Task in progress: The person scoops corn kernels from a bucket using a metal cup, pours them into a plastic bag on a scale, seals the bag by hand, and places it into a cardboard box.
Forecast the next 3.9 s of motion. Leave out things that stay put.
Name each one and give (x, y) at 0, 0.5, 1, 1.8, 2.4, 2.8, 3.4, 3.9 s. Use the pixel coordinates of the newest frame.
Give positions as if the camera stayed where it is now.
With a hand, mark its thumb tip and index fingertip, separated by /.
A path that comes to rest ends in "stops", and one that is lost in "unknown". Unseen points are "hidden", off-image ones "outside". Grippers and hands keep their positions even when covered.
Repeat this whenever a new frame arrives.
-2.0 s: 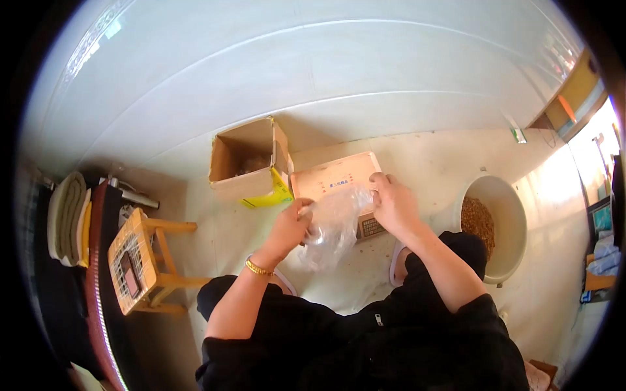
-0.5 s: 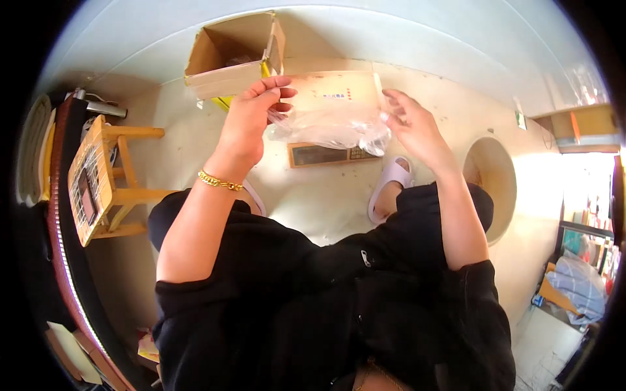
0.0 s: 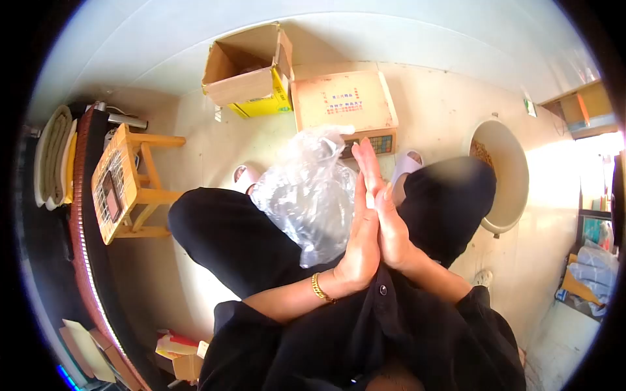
clear plastic bag: (306, 195) (332, 169) (357, 150) (451, 153) (406, 157) (398, 155) (374, 117) (346, 108)
left hand: (372, 196)/(363, 167) (325, 179)/(374, 162) (411, 212)/(408, 194) (435, 203)/(440, 196) (383, 176)/(386, 169) (374, 167)/(377, 162) (343, 107)/(352, 108) (317, 108)/(322, 95)
right hand: (387, 182)/(368, 141) (436, 163)/(401, 136) (459, 153)/(425, 129) (522, 282)/(515, 263) (496, 244)/(506, 236) (538, 203)/(535, 175) (449, 149)/(445, 126) (376, 137)/(371, 110)

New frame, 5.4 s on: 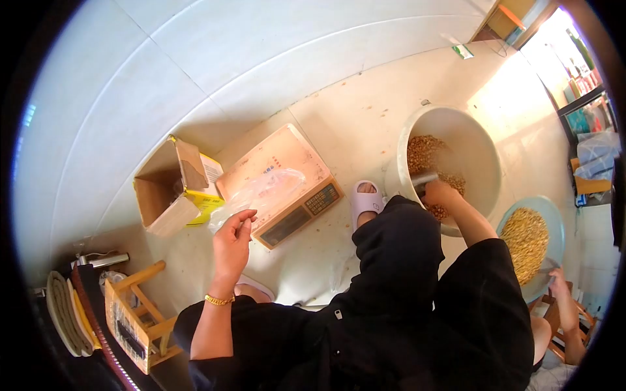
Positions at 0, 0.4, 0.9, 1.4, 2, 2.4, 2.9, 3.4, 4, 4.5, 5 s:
clear plastic bag: (260, 197) (269, 189) (267, 192) (272, 183) (268, 188) (270, 200) (261, 204) (223, 197) (219, 202) (259, 201) (260, 206)
metal cup: (424, 182) (426, 179) (430, 191) (428, 146) (424, 178) (435, 170) (308, 142) (240, 204) (265, 180) (298, 175) (280, 170)
left hand: (249, 221)/(252, 212) (255, 221)/(258, 212) (251, 219)/(255, 211) (253, 210)/(257, 202) (238, 217)/(236, 208) (240, 223)/(234, 207) (228, 214)/(227, 198) (210, 220)/(204, 201) (242, 220)/(243, 201) (242, 207)/(248, 194) (247, 212)/(248, 200)
right hand: (428, 201)/(431, 197) (435, 202)/(437, 198) (430, 196)/(442, 193) (419, 155)/(427, 148) (437, 177)/(436, 183) (454, 175)/(452, 186) (338, 148)/(338, 166) (238, 204)/(246, 212) (265, 185)/(265, 190) (288, 191)/(295, 187) (289, 195)/(292, 190)

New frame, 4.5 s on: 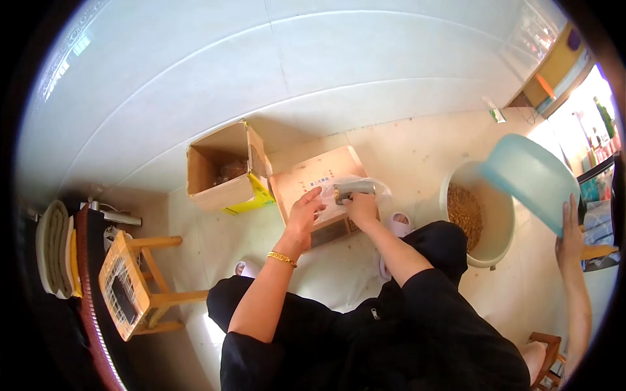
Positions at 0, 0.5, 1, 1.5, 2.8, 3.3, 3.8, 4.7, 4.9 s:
clear plastic bag: (333, 198) (330, 203) (325, 202) (336, 199) (344, 198) (339, 199) (332, 201) (320, 186) (318, 191)
metal cup: (354, 191) (341, 182) (339, 178) (458, 128) (460, 219) (475, 208) (378, 170) (335, 164) (335, 166)
left hand: (318, 198)/(322, 190) (320, 204)/(317, 197) (315, 200)/(312, 191) (316, 200)/(314, 191) (319, 204)/(319, 195) (313, 200)/(312, 191) (314, 196)/(313, 189) (312, 165)/(308, 158) (306, 184)/(295, 175)
right hand: (346, 201)/(352, 200) (347, 204)/(350, 201) (336, 189)/(341, 189) (485, 149)/(472, 163) (473, 220)/(469, 223) (488, 213)/(483, 221) (407, 165)/(409, 178) (343, 184)/(345, 177) (339, 183)/(343, 176)

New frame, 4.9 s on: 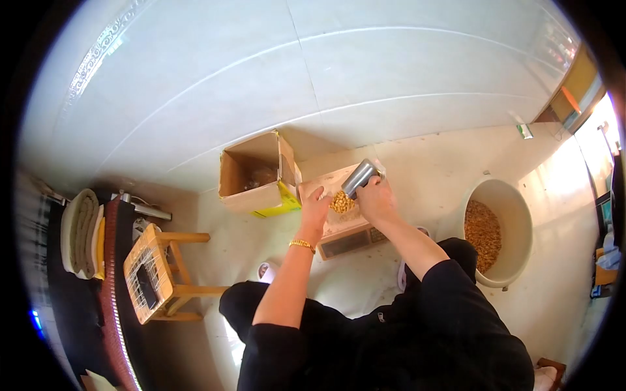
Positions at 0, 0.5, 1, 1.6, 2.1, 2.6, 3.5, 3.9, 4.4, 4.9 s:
metal cup: (359, 179) (372, 168) (504, 207) (498, 233) (412, 160) (359, 157) (355, 160) (353, 163) (359, 160) (360, 161)
left hand: (330, 195)/(320, 186) (337, 202)/(322, 191) (333, 196)/(333, 199) (330, 201)/(329, 203) (319, 202)/(320, 202) (318, 200)/(320, 204) (315, 203)/(318, 205) stops
right hand: (361, 196)/(366, 189) (370, 174)/(378, 174) (501, 215)/(502, 219) (506, 236)/(503, 242) (421, 184)/(430, 179) (365, 183)/(375, 173) (360, 183)/(369, 174) (359, 184)/(366, 176) (363, 178)/(372, 173) (364, 179)/(374, 173)

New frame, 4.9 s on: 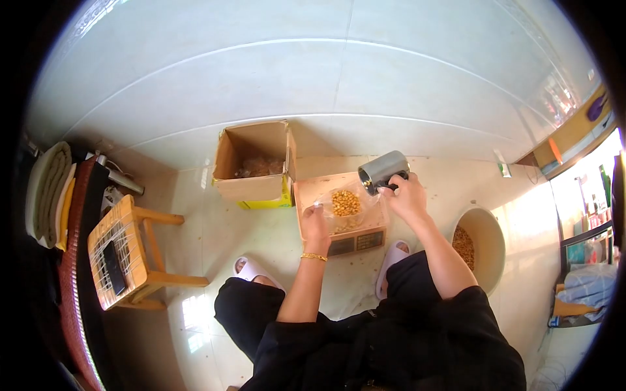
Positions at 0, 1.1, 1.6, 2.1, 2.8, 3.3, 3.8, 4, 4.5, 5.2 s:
metal cup: (383, 172) (387, 175) (481, 226) (460, 266) stops
left hand: (321, 203)/(322, 206) (321, 201)/(321, 205) (323, 204)/(323, 207) (327, 235)/(321, 233) (333, 234)/(331, 235) (352, 208)/(347, 204) (330, 208)/(321, 199) (325, 204)/(319, 199) (335, 190)/(335, 183) (343, 191)/(346, 186)
right hand: (382, 190)/(391, 186) (397, 181)/(401, 183) (486, 230)/(485, 234) (470, 253)/(473, 253) (356, 241)/(358, 237) (377, 223)/(378, 221) (377, 177)/(387, 165) (377, 191)/(392, 178) (369, 190)/(368, 196) (352, 199)/(350, 189)

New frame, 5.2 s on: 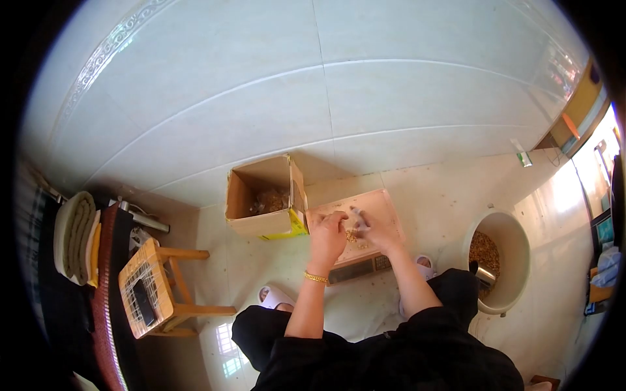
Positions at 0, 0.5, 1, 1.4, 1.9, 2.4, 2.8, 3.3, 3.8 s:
left hand: (342, 222)/(344, 216) (346, 226)/(348, 215) (343, 226)/(346, 216) (347, 226)/(348, 222) (354, 234)/(351, 228) (355, 238)/(351, 235) (342, 233)/(345, 237) (342, 232)/(343, 231) (317, 241)/(317, 241)
right hand: (356, 226)/(355, 215) (351, 225)/(353, 226) (347, 222)/(346, 224) (352, 224)/(349, 228) (359, 221)/(356, 224) (358, 222)/(357, 226) (351, 237)/(353, 236) (352, 238)/(352, 233) (386, 239)/(389, 238)

